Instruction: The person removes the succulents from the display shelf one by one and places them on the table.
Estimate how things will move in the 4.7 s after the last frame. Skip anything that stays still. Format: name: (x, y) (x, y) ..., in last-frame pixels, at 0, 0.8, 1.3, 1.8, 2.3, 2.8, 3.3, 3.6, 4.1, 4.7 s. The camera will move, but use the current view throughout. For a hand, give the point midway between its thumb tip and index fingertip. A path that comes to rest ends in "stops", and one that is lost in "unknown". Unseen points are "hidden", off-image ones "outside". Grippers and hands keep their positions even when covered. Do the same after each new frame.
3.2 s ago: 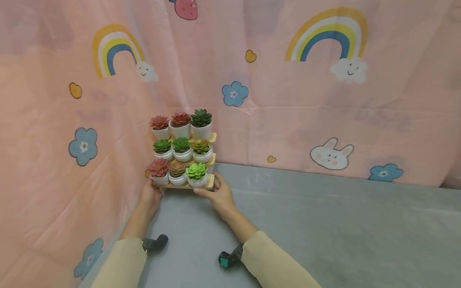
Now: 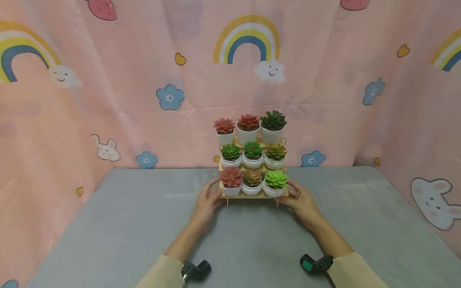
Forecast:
lime green succulent in round white pot: (275, 183) (275, 182) (276, 182) (279, 181) (284, 182) (302, 173) (309, 164) (310, 166) (308, 170) (309, 170)
right hand: (284, 188) (285, 187) (284, 185) (285, 184) (288, 183) (306, 172) (311, 164) (312, 166) (312, 170) (320, 160)

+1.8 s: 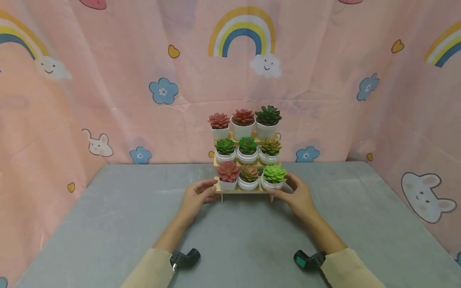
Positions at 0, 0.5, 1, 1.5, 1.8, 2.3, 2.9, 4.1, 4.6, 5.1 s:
lime green succulent in round white pot: (274, 177) (278, 177) (297, 169) (303, 160) (305, 162) (303, 166) stops
right hand: (279, 180) (282, 179) (300, 167) (305, 159) (306, 161) (306, 165) (315, 156) (260, 175) (251, 180) (252, 179)

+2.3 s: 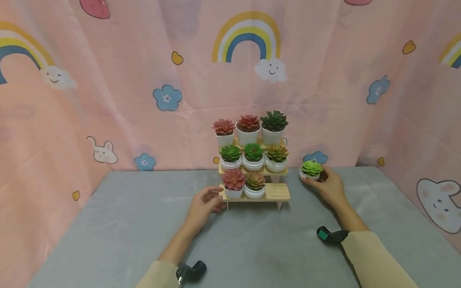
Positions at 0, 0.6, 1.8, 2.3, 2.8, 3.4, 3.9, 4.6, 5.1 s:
orange-brown succulent in round white pot: (255, 186) (255, 186) (255, 186) (254, 186) (255, 185) (263, 175) (289, 158) (330, 150) (338, 159)
right hand: (314, 171) (323, 161) (267, 182) (258, 187) (258, 186) (267, 175) (294, 158) (331, 149) (339, 156)

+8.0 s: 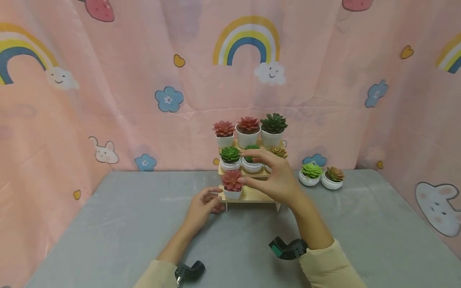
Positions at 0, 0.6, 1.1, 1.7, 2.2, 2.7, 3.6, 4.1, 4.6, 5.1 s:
pink succulent in square white pot: (232, 184) (232, 184) (232, 184) (232, 184) (248, 168) (298, 151) (360, 155) (361, 168) (356, 179) (355, 179)
right hand: (247, 168) (238, 181) (235, 186) (237, 186) (255, 169) (304, 156) (363, 156) (364, 166) (360, 175) (360, 176)

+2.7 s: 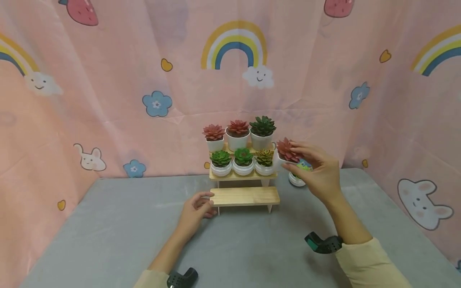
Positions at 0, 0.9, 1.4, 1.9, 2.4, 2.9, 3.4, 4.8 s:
pink succulent in square white pot: (287, 153) (345, 155) (347, 167) (343, 178) stops
right hand: (293, 157) (348, 156) (351, 165) (347, 174) (347, 175) (347, 172) (336, 160) (270, 160)

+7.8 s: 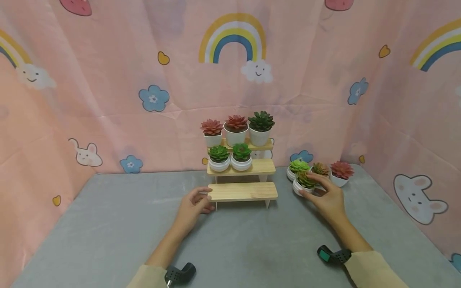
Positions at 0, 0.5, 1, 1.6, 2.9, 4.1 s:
right hand: (309, 182) (307, 185) (308, 184) (309, 172) (250, 151) (243, 159)

